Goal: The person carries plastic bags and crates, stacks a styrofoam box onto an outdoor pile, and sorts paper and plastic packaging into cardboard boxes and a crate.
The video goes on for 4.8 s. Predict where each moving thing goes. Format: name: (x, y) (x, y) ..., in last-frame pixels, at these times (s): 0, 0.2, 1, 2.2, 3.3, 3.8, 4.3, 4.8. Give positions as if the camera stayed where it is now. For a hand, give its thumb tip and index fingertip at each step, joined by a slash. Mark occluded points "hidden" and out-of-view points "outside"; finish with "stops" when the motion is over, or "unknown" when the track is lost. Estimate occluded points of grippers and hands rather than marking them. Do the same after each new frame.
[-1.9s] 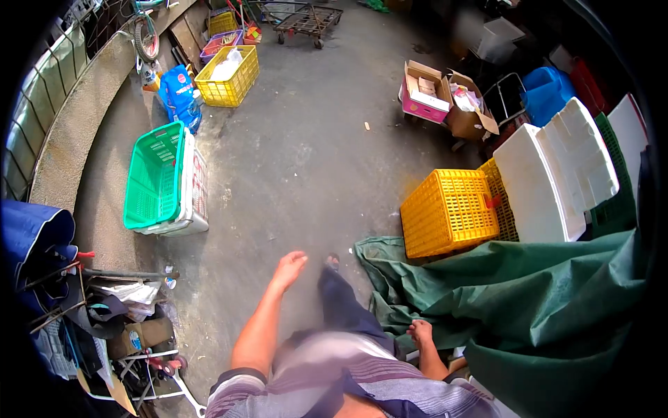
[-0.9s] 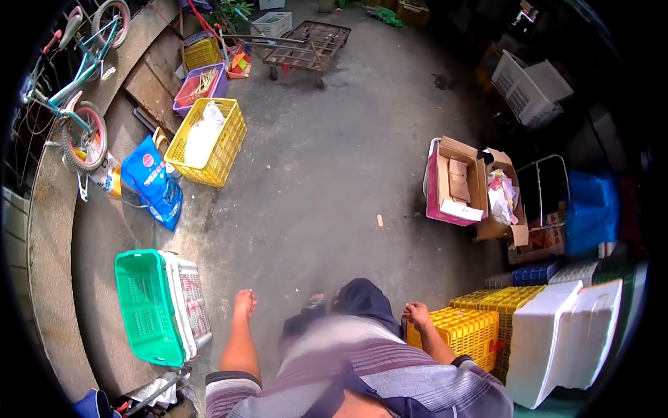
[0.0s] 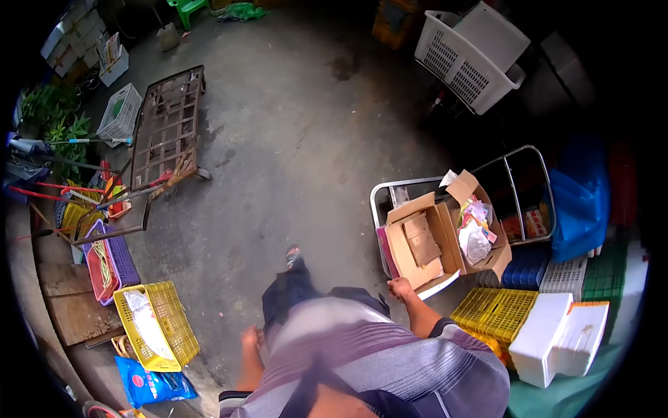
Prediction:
black plastic crate: hidden hidden (442, 51) (442, 51) (439, 47) (435, 52) (434, 54) (412, 48)
bundle of clear plastic bags and white paper: hidden hidden (452, 37) (452, 37) (454, 38) (451, 44) (449, 44) (429, 35)
left hand: (254, 325)/(257, 327) (228, 224)/(228, 225) (268, 93)/(268, 98) (334, 11)/(332, 15) (456, 24)/(454, 24) (452, 34)/(452, 35) (449, 33)/(450, 35) (433, 26)/(435, 32)
right hand: (387, 285)/(389, 288) (385, 229)/(383, 232) (376, 78)/(376, 81) (396, 49)/(395, 51) (448, 48)/(446, 49) (449, 50)/(445, 51) (445, 49)/(444, 52) (415, 33)/(414, 36)

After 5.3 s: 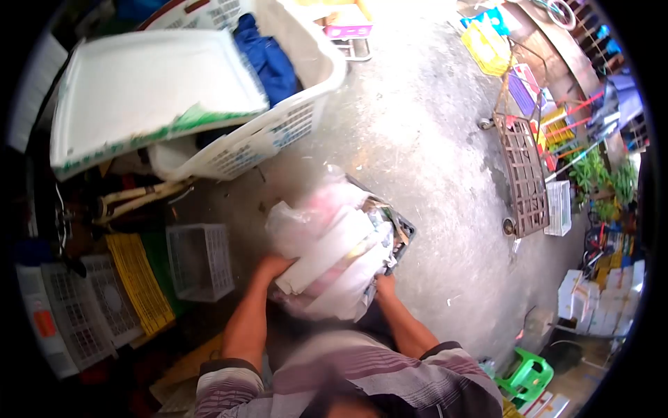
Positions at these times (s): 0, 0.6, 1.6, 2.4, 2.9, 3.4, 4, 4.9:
black plastic crate: (350, 249) (468, 179) (422, 44) (366, 28) (356, 25) stops
bundle of clear plastic bags and white paper: (329, 249) (458, 168) (414, 36) (367, 24) (368, 18) (365, 24) (373, 8) outside
left hand: (300, 261)/(289, 255) (441, 159)/(429, 145) (404, 22)/(394, 24) (352, 5)/(348, 2) (360, 10)/(350, 6) (358, 14)/(355, 15) outside outside
right hand: (375, 275)/(377, 269) (472, 217)/(475, 214) (441, 62)/(439, 62) (379, 53)/(377, 56) (380, 31)/(381, 38) (380, 33)/(377, 39) (392, 25)/(387, 27) outside

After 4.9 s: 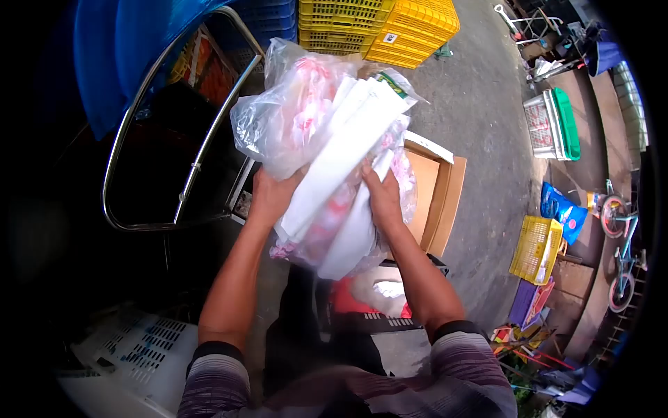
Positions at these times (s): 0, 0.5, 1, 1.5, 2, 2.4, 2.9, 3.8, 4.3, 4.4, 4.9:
white paper sheet: (381, 289) (381, 289) (381, 289) (381, 289) (381, 289) (383, 284) (451, 318) (408, 218) stops
large bunch of red tissue paper: (350, 298) (350, 298) (350, 298) (350, 298) (350, 298) (350, 298) (367, 286) (381, 288) (373, 294) (371, 296) (353, 299)
left hand: (305, 169)/(298, 152) (308, 149)/(295, 140) (300, 166)/(289, 163) (298, 173)/(281, 167) (354, 279)/(339, 267) (352, 265)/(338, 254) (349, 273)/(332, 262) (354, 267)/(336, 255) (355, 272)/(349, 271) (350, 275)/(346, 273) (337, 286)/(336, 284)
right hand: (366, 169)/(371, 160) (329, 148)/(351, 134) (319, 161)/(336, 142) (386, 304)/(393, 302) (401, 288)/(415, 288) (403, 301)/(406, 301) (473, 348)/(476, 345) (410, 288)/(422, 284) (359, 279)/(363, 275) (352, 285)/(357, 280) (387, 278)/(386, 274)

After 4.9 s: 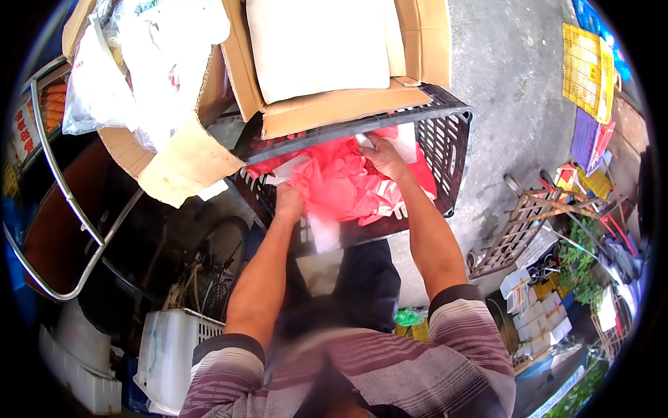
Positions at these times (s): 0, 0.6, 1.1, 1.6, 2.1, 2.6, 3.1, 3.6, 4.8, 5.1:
wrinkled white paper sheet: (388, 143) (392, 186) (438, 208) (444, 245) (388, 120) (332, 9) (318, 11) (268, 67) stops
stiff stained white paper sheet: hidden hidden hidden hidden hidden hidden hidden hidden (389, 140) (413, 189)
left hand: (300, 182)/(301, 179) (328, 215)/(297, 180) (344, 196)/(317, 157) (352, 225)/(350, 221) (230, 91)/(240, 76) (279, 41)/(278, 43) (270, 40)/(252, 35) (306, 185)/(268, 176) (308, 181)/(298, 176) (306, 182)/(298, 187)
right hand: (364, 146)/(364, 137) (395, 207)/(405, 194) (478, 228)/(482, 213) (513, 285)/(497, 255) (508, 212)/(504, 193) (401, 63)/(411, 54) (419, 151)/(424, 138) (355, 125)/(380, 110) (407, 151)/(410, 149) (464, 233)/(464, 224)

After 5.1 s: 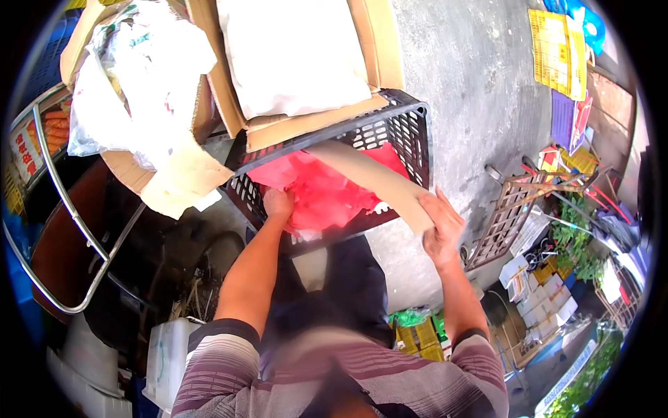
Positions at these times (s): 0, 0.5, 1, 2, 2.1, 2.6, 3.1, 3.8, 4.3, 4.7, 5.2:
stiff stained white paper sheet: (376, 180) (404, 97) (306, 37) (296, 29) stops
large bunch of red tissue paper: (318, 190) (317, 191) (303, 193) (335, 180) (333, 179) (321, 162) (314, 174) (343, 190) (316, 216) (130, 97) (189, 90)
left hand: (289, 189)/(283, 194) (294, 191)/(269, 176) (281, 199)/(274, 187) (316, 226)/(297, 200) (323, 230)/(299, 202) (277, 166)/(266, 163) (277, 167)/(275, 157) (322, 173)/(330, 170) (254, 209)/(277, 191) (107, 118)/(109, 105) (177, 104)/(169, 103)
right hand: (427, 212)/(424, 204) (530, 225)/(535, 209) (360, 82)/(361, 74) (377, 192)/(383, 185) (368, 188)/(374, 184) (348, 138)/(347, 130) (342, 129)/(350, 120) (365, 184)/(356, 181) (326, 210)/(320, 187) (157, 95)/(153, 75) (186, 89)/(192, 74)

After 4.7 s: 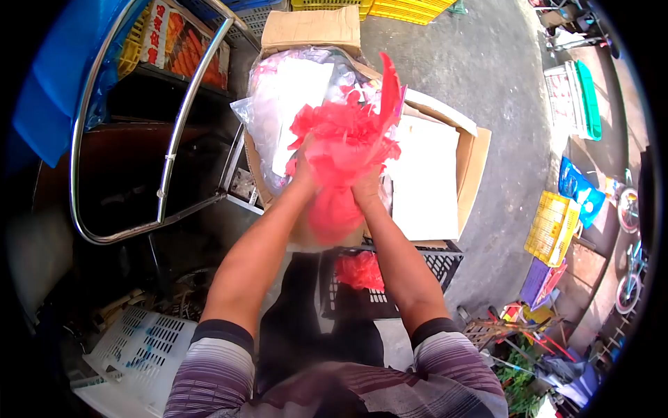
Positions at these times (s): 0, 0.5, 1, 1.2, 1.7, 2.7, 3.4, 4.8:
large bunch of red tissue paper: (344, 146) (331, 157) (332, 156) (331, 166) (337, 164) (330, 149) stops
small clump of red tissue scraps: (360, 271) (360, 271) (360, 271) (360, 271) (360, 271) (378, 274) (369, 269) (356, 164)
left hand: (336, 149)/(337, 138) (317, 158)/(307, 150) (317, 151)/(313, 141) (314, 160)/(309, 150) (317, 168)/(315, 147) (373, 235)/(364, 227) (356, 262)/(349, 257) (353, 181)/(357, 172)
right hand: (356, 162)/(361, 146) (335, 156)/(343, 148) (352, 137)/(358, 120) (338, 157)/(341, 150) (375, 177)/(373, 164) (370, 258)/(372, 252) (365, 262)/(372, 261) (354, 295)/(360, 288)

